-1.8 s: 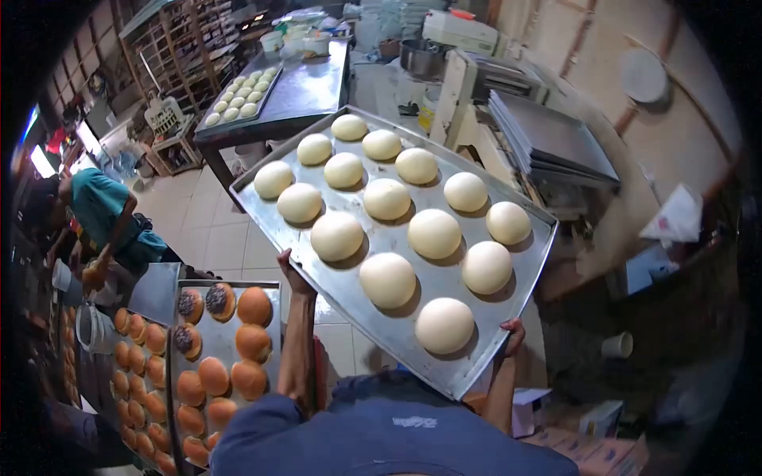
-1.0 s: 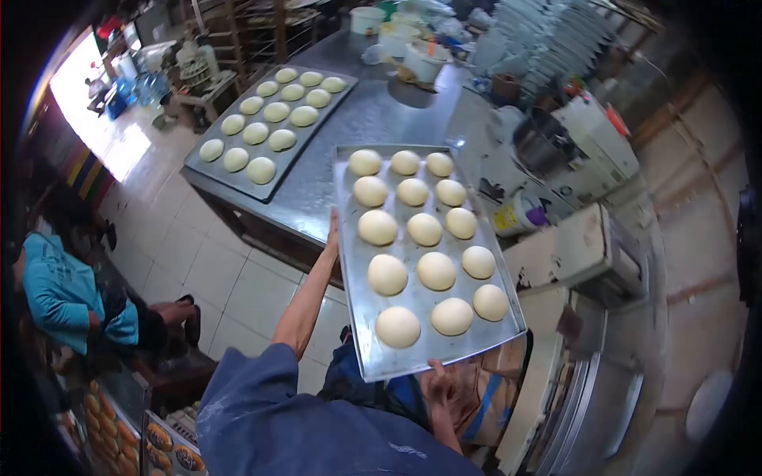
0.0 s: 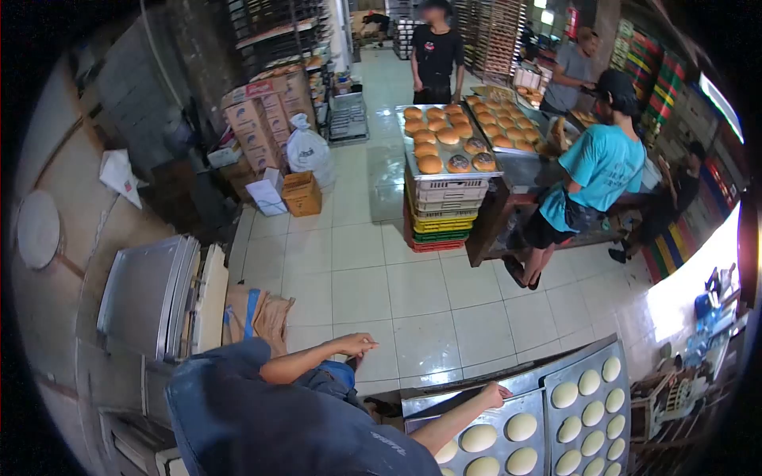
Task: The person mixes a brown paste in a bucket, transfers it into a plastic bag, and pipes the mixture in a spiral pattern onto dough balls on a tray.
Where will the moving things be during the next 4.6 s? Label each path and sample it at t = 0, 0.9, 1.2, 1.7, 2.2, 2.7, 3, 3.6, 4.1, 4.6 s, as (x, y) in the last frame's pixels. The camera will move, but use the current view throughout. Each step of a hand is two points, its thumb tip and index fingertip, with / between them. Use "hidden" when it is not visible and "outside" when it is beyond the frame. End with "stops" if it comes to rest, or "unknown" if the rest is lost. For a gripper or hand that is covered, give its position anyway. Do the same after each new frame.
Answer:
metal tray of dough balls: (479, 443) (479, 443) (479, 443) (479, 443) (479, 443) (479, 443) (479, 443) (469, 469) outside outside
left hand: (378, 346)/(372, 345) (156, 308)/(164, 310) (160, 307)/(168, 308) (229, 354)/(211, 347) (229, 360)/(217, 350) (234, 374)/(241, 371) (286, 403)/(281, 390) outside outside unknown
right hand: (503, 404)/(510, 394) (411, 434)/(406, 433) (420, 451)/(414, 448) outside outside outside outside outside unknown

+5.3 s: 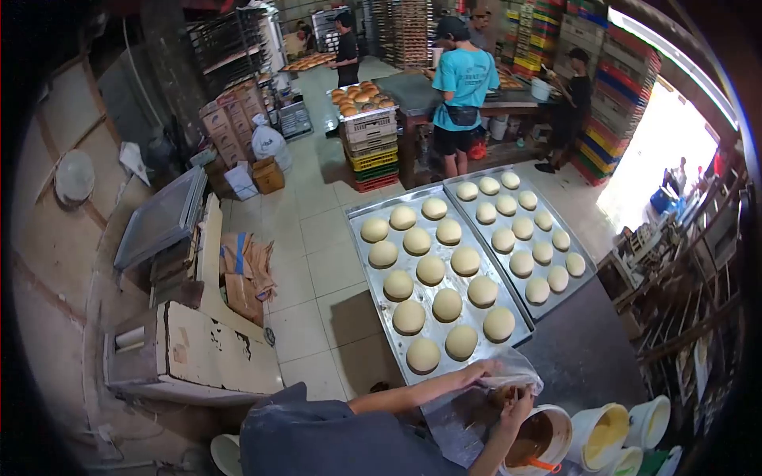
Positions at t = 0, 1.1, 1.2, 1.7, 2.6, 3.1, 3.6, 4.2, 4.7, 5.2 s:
plastic piping bag with brown paste: (506, 383) (520, 381) (522, 381) (504, 383) (503, 393) (508, 390) stops
left hand: (499, 368)/(504, 369) (521, 372)/(517, 375) (523, 375)/(520, 376) (505, 366)/(511, 375) (513, 371)/(516, 380) (525, 367)/(526, 375) (523, 375)/(526, 380) unknown
right hand: (531, 384)/(525, 384) (532, 393)/(523, 384) (534, 392)/(524, 383) (520, 387)/(514, 377) (517, 399)/(509, 387) (515, 404)/(508, 396) (514, 399)/(508, 394) unknown

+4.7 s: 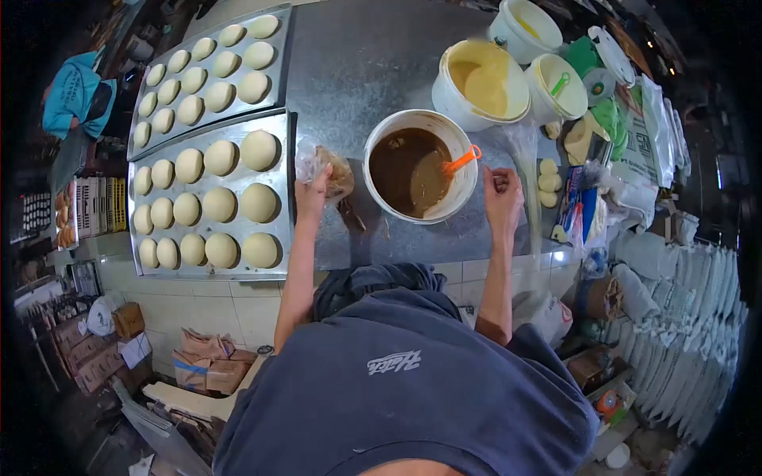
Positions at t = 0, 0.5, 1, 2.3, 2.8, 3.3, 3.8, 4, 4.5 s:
plastic piping bag with brown paste: (327, 175) (322, 170) (357, 180) (377, 200) (371, 203) (369, 207) (368, 209) (367, 211) (360, 197)
white bucket of brown paste: (420, 167) (408, 174) (421, 112) (387, 182) (372, 202) (378, 221) (351, 251) (357, 222) (439, 216)
orange spatula: (461, 161) (463, 165) (435, 207) (444, 325) (432, 336) (430, 363) (423, 402) (402, 356) (427, 305)
left hand: (329, 165)/(319, 151) (327, 169)/(321, 154) (355, 166)/(365, 154) (370, 171)/(389, 187) (370, 180)/(393, 191) (367, 184)/(393, 194) (367, 186)/(392, 191) (363, 188)/(390, 183) (361, 186)/(382, 175)
right hand: (486, 169)/(496, 172) (455, 154)/(467, 160) (424, 183)/(465, 190) (452, 304)/(476, 333) (450, 318)/(476, 344) (448, 333)/(479, 359) (455, 368)/(493, 396) (430, 328)/(466, 356) (445, 281)/(464, 300)

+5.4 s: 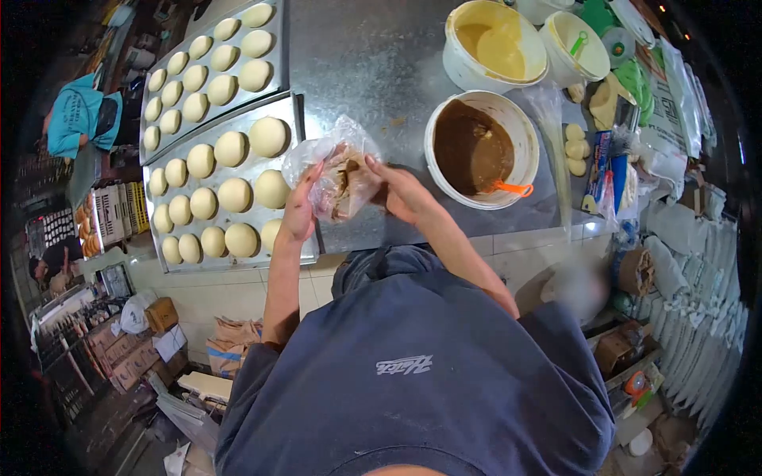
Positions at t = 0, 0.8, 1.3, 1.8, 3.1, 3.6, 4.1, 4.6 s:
plastic piping bag with brown paste: (337, 176) (369, 114) (408, 116) (398, 130) (384, 132) (412, 109) (399, 120) (399, 111)
orange spatula: (511, 188) (490, 159) (480, 147) (459, 152) (478, 158) (450, 159) (435, 129) (482, 156)
left hand: (310, 169)/(322, 158) (333, 93)/(345, 85) (386, 105)/(392, 100) (376, 127)/(386, 113) (343, 116)/(355, 98) (379, 99)/(391, 88) (358, 116)/(375, 99) (361, 100)/(373, 85)
right hand: (376, 164)/(366, 172) (501, 175)/(502, 174) (500, 149)/(502, 151) (470, 149)/(470, 154) (502, 169)/(503, 172) (466, 159)/(462, 160) (460, 142)/(455, 132) (503, 175)/(500, 169)

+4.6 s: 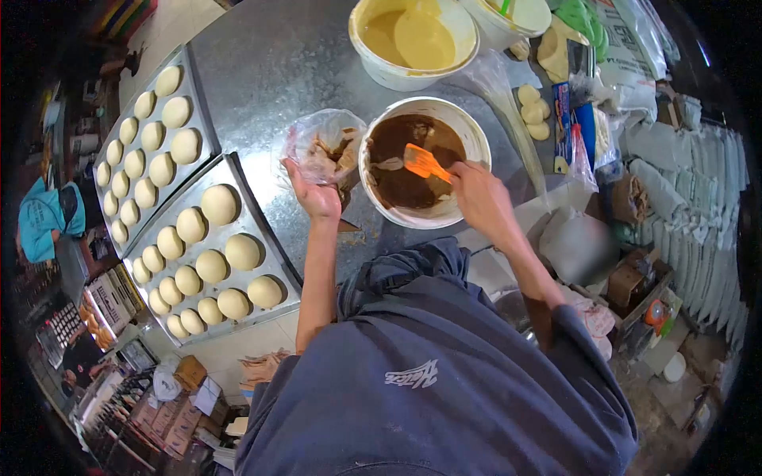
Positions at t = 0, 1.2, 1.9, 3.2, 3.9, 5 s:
plastic piping bag with brown paste: (326, 152) (325, 145) (354, 114) (353, 116) (319, 142) (327, 179)
orange spatula: (430, 165) (371, 172) (406, 153) (405, 152) (358, 178) (398, 173)
left hand: (282, 160)/(291, 132) (278, 148)/(290, 120) (320, 99)/(342, 86) (313, 105)/(336, 87) (266, 149)/(281, 119) (293, 198)/(306, 169)
right hand: (455, 186)/(452, 178) (410, 206)/(406, 186) (424, 165)/(417, 162) (415, 166)/(408, 161) (404, 211)/(400, 195) (425, 169)/(419, 170)

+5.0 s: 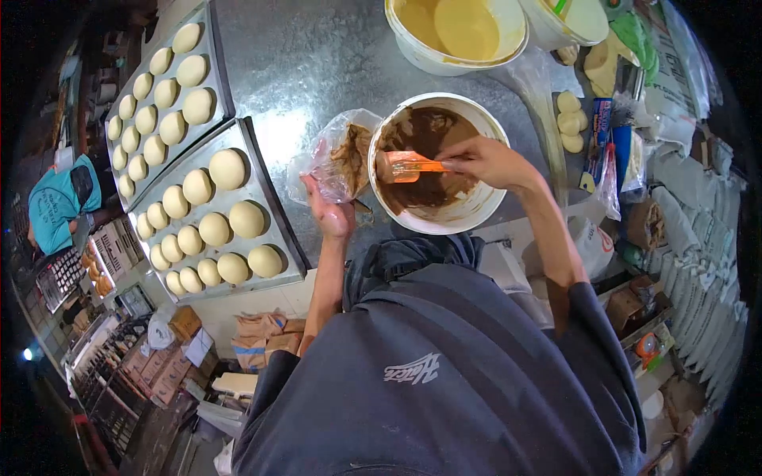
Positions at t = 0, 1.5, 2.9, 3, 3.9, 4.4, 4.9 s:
orange spatula: (417, 165) (420, 171) (433, 134) (436, 148) (443, 169) (446, 179) (420, 167)
left hand: (301, 178)/(319, 147) (301, 188)/(318, 153) (308, 197)/(316, 166) (308, 195)/(316, 167) (311, 188)/(322, 162) (313, 191)/(317, 165) (306, 188)/(319, 159)
right hand: (446, 167)/(439, 165) (445, 167)/(437, 166) (444, 167)/(445, 157) (443, 174)/(445, 166) (467, 184)/(473, 183) (468, 179)/(469, 178) (436, 166)/(434, 164)

